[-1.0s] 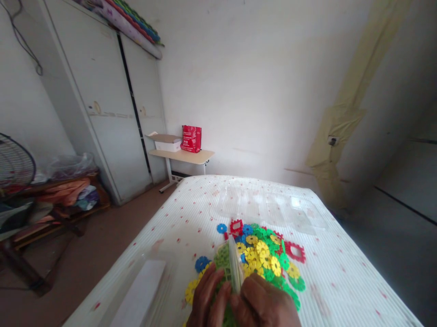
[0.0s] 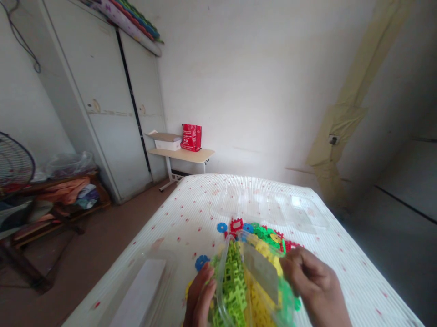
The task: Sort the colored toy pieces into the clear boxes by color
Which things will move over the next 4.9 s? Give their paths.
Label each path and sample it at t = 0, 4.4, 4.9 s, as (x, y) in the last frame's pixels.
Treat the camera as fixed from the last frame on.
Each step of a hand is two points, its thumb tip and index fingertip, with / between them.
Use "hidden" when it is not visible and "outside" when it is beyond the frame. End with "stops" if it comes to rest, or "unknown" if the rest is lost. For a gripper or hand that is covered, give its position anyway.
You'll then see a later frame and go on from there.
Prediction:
clear lid with red and white label: (263, 275) hidden (138, 300)

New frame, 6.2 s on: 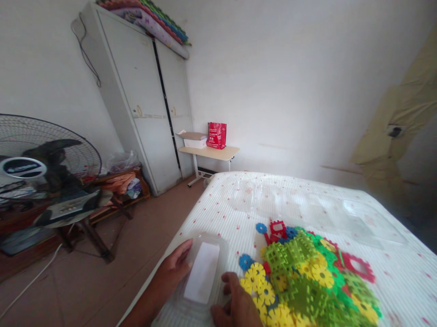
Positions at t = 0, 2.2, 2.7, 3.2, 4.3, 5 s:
clear lid with red and white label: (202, 272) (210, 258) stops
pile of colored toy pieces: (304, 278) (307, 283) (307, 281) (315, 282) (299, 280) (311, 277)
left hand: (193, 259)/(196, 240) (267, 299)/(283, 278) outside/(310, 279) (308, 302)/(316, 265) (290, 277)/(276, 227) (287, 257)/(297, 229)
right hand: (222, 313)/(220, 280) (318, 251)/(314, 235) (311, 267)/(306, 252) (326, 266)/(315, 247) (288, 252)/(288, 231) (315, 260)/(300, 233)

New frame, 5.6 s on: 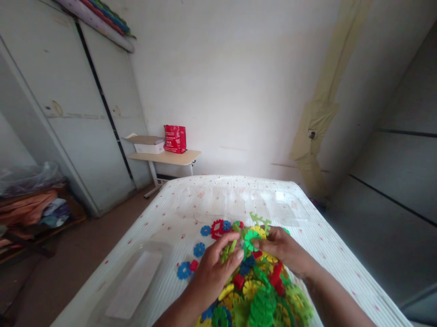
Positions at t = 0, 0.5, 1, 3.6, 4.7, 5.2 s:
pile of colored toy pieces: (249, 277) (244, 283) (243, 288) (228, 278) (233, 283) (229, 273)
left hand: (241, 251)/(242, 237) outside/(205, 269) outside/(224, 277) (228, 324)/(240, 301) outside/(208, 293) outside/(230, 308)
right hand: (256, 245)/(248, 241) outside/(294, 266) (274, 320)/(272, 281) (245, 282)/(245, 248) unknown

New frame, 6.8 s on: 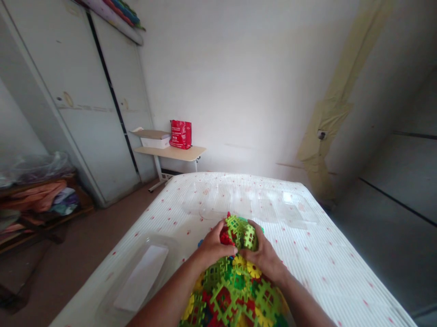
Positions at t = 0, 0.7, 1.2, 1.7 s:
pile of colored toy pieces: (236, 277) (247, 285) (236, 281) (238, 273)
left hand: (235, 250)/(234, 224) (238, 289)/(250, 253) (223, 246)/(225, 236) (239, 232)/(234, 218)
right hand: (242, 250)/(247, 221) (271, 289)/(265, 250) (260, 235)/(259, 226) (245, 235)/(248, 224)

